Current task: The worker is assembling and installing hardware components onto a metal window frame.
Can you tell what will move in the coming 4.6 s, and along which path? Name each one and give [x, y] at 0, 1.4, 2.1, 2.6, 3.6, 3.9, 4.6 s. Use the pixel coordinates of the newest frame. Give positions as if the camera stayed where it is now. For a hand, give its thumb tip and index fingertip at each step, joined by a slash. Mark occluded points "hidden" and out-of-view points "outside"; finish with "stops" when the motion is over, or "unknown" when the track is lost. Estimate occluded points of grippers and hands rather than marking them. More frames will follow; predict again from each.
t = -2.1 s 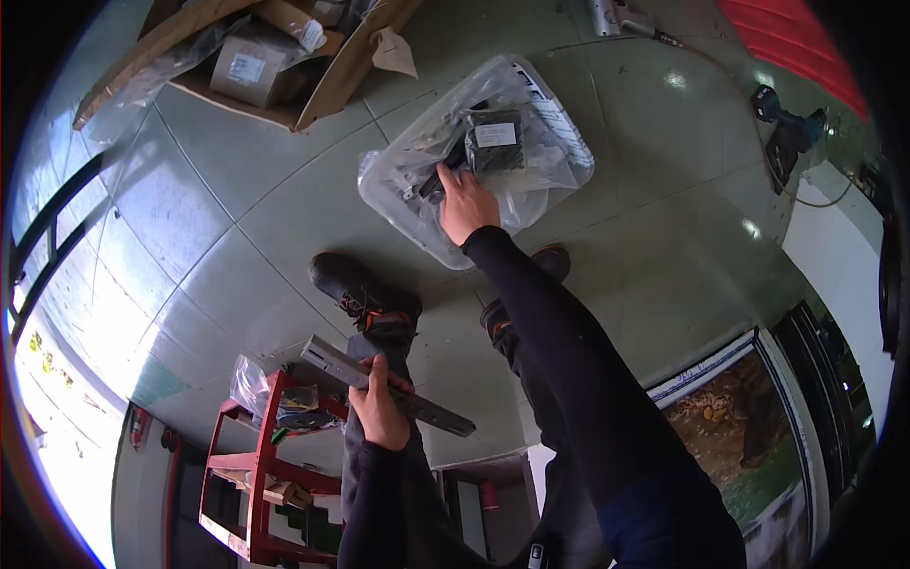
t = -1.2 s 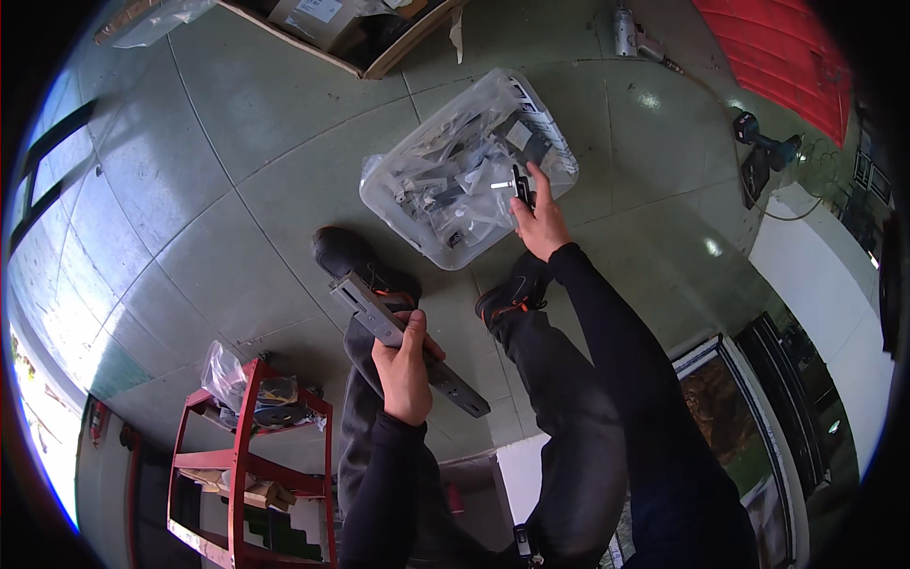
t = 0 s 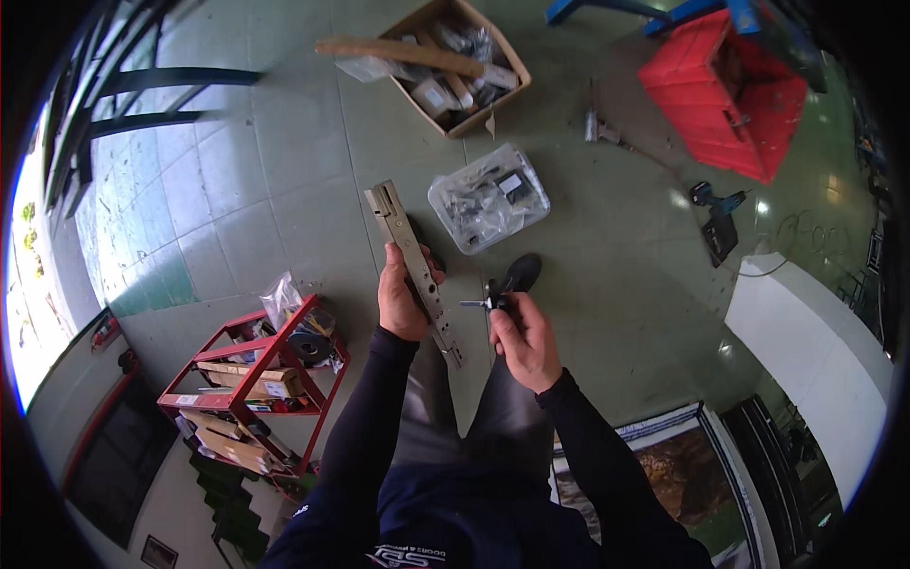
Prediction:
long metal lock gearbox: [414, 270] [341, 518] [373, 497] [341, 515] [308, 482] [302, 487] [292, 466]
black window handle: [495, 303] outside [397, 562] outside [378, 554] [389, 564] outside
left hand: [384, 245]/[423, 251] [185, 499]/[239, 466] [162, 437]/[316, 458] [122, 465]/[181, 420] [128, 439]/[186, 390] [127, 442]/[181, 403] [114, 424]/[170, 360]
right hand: [493, 313]/[494, 312] outside/[418, 559] [437, 563]/[391, 566] outside [360, 566]/[349, 526] outside/[358, 538] outside

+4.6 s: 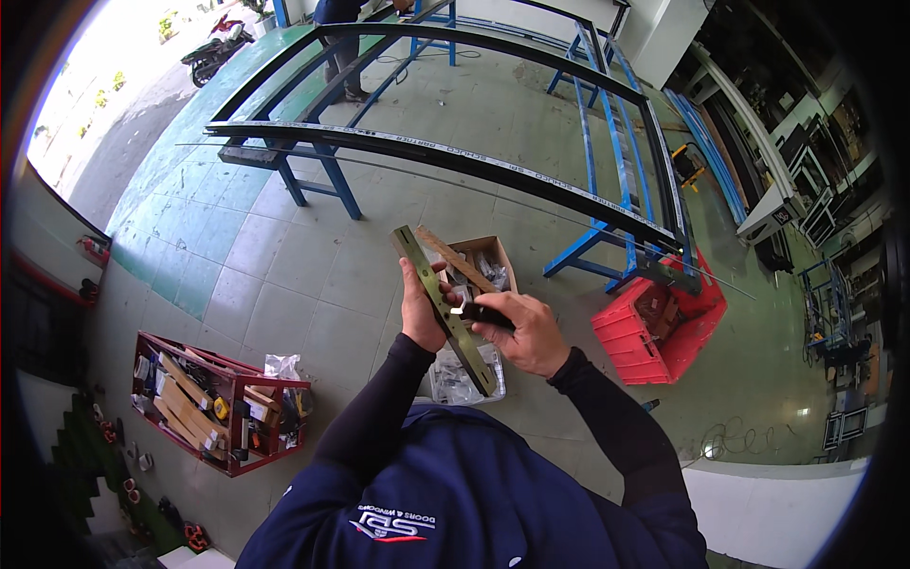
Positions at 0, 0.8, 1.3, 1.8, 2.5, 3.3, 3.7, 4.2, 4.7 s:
long metal lock gearbox: [445, 309] [472, 321] [468, 326] [464, 324] [427, 348] [412, 342] [379, 310] [361, 275] [358, 204]
black window handle: [486, 314] [485, 296] [483, 312] [485, 307] [484, 332] [420, 318] [366, 275] [347, 237] [361, 181]
left hand: [401, 256]/[444, 265] [456, 245]/[502, 262] [452, 259]/[493, 265] [451, 258]/[491, 266] [391, 302]/[406, 312] [387, 297]/[396, 307] [362, 265]/[373, 273] [343, 236]/[355, 242] [338, 178]/[349, 187]
right hand: [482, 321]/[484, 303] [499, 314]/[471, 323] [498, 315]/[484, 304] [499, 317]/[479, 318] [481, 346]/[486, 324] [432, 324]/[419, 328] [378, 293]/[373, 296] [358, 254]/[355, 255] [355, 186]/[366, 179]

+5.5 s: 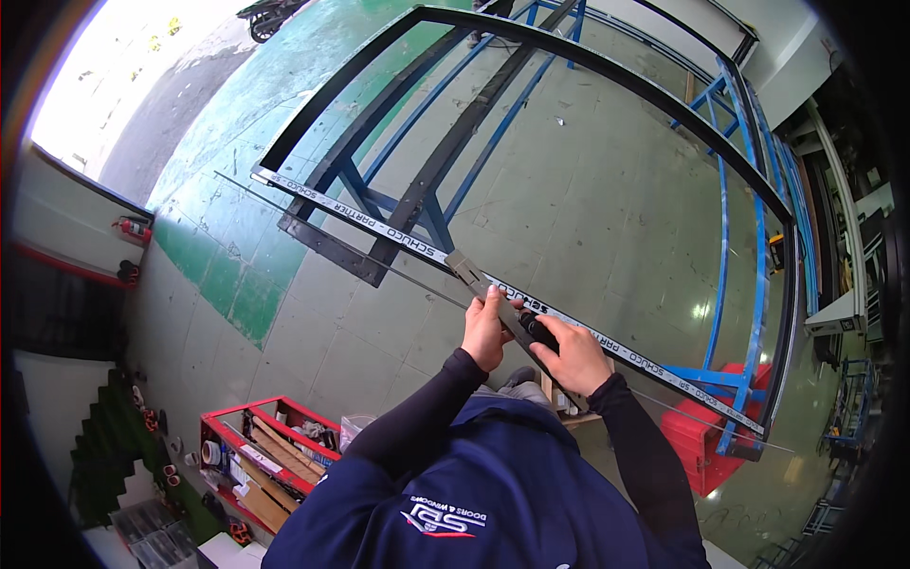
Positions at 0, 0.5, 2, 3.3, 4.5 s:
long metal lock gearbox: [509, 317] [548, 339] [565, 325] [577, 336] [584, 371]
black window handle: [537, 330] [552, 312] [585, 320] [603, 324] [605, 351]
left hand: [489, 285]/[500, 294] [525, 296]/[537, 296] [533, 297]/[541, 300] [550, 299]/[556, 304] [557, 340]/[566, 342]
right hand: [535, 348]/[539, 318] [561, 341]/[562, 343] [580, 333]/[585, 311] [615, 322]/[612, 310] [603, 364]/[593, 366]

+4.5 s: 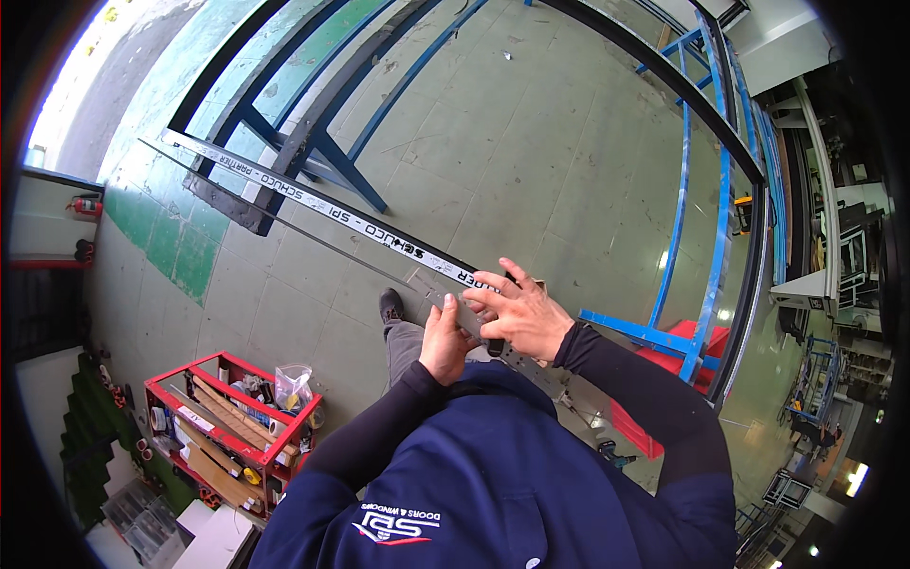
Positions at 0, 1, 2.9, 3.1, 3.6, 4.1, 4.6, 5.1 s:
long metal lock gearbox: [481, 333] [433, 311] [413, 267] [415, 266] [419, 254] [420, 257] [408, 269] [411, 274]
black window handle: [502, 313] [449, 284] [541, 275] [545, 271] [542, 267] [539, 270] [536, 273] [542, 278]
left hand: [447, 295]/[462, 297] [400, 285]/[411, 289] [380, 241]/[385, 242] [381, 242]/[385, 242] [381, 233]/[388, 234] [378, 235]/[385, 235] [371, 241]/[378, 246] [382, 245]/[384, 249]
right hand: [498, 328]/[484, 330] [447, 304]/[457, 294] [542, 272]/[532, 280] [547, 267]/[538, 276] [545, 266]/[535, 273] [542, 269]/[531, 277] [536, 277]/[526, 282] [542, 283]/[533, 286]

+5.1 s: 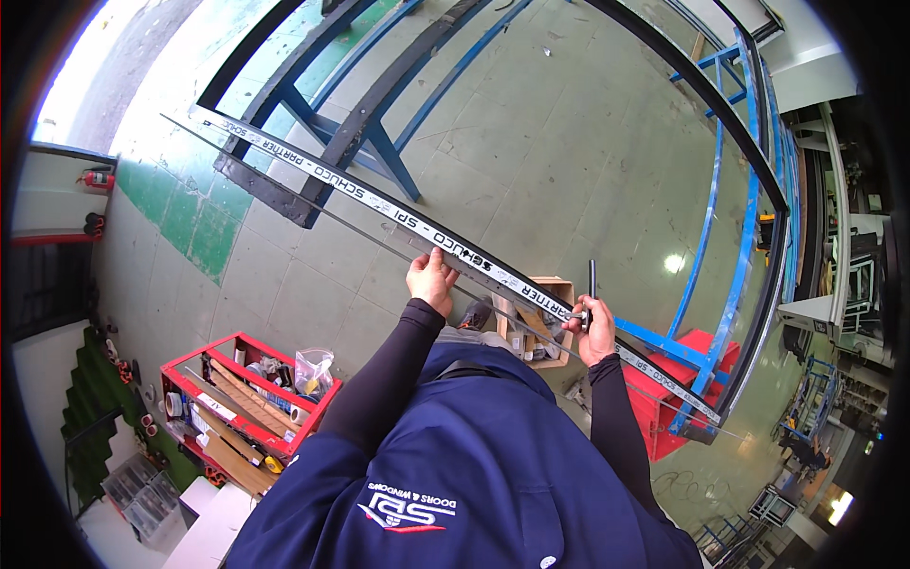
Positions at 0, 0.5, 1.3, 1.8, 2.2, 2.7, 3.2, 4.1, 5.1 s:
black window handle: [590, 293] [592, 295] [590, 288] [583, 261] [539, 277] [541, 278] [540, 276] [544, 278] [472, 440]
left hand: [434, 247]/[434, 250] [432, 250]/[434, 253] [437, 253]/[433, 248] [421, 246]/[430, 225] [421, 247]/[428, 229] [423, 248]/[429, 229] [423, 247]/[429, 230] [422, 252]/[431, 228] [403, 334]/[407, 297]
right hand: [591, 298]/[581, 299] [590, 300]/[581, 302] [587, 296]/[578, 301] [556, 289]/[574, 281] [531, 309]/[547, 288] [532, 304]/[546, 286] [529, 308]/[549, 291] [530, 307]/[555, 294] [461, 429]/[455, 424]

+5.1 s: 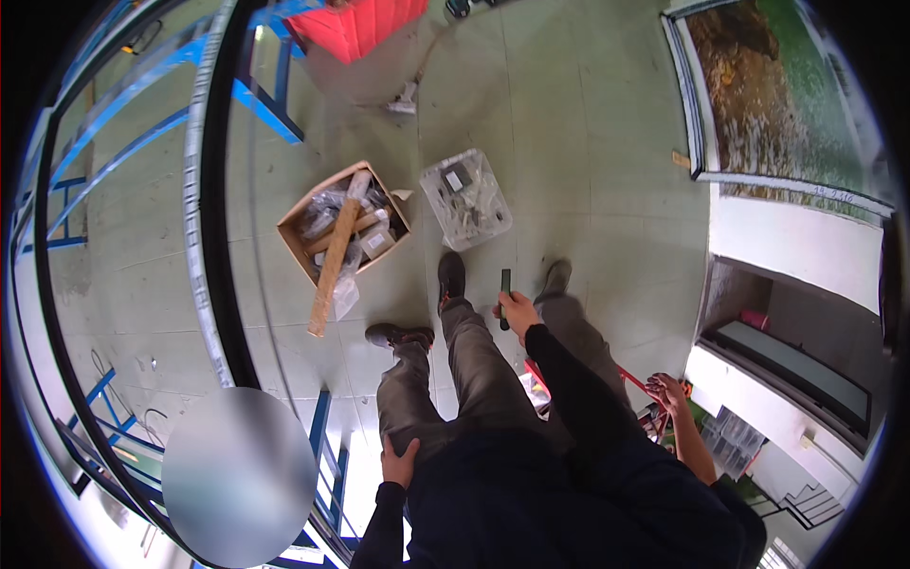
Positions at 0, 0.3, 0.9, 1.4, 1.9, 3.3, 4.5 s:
black window handle: [505, 297] [489, 267] [458, 212] [469, 217] [469, 217] hidden hidden
small clear bag of hardware: hidden hidden hidden [497, 224] [481, 227] [440, 290] [307, 500]
left hand: [416, 440]/[387, 433] [426, 434]/[383, 429] [411, 436]/[367, 422] unknown
right hand: [502, 294]/[500, 302] [485, 275]/[489, 280] [457, 223]/[464, 217] [489, 226]/[487, 228] [467, 236]/[474, 232] [443, 269]/[435, 268] [313, 509]/[311, 498]

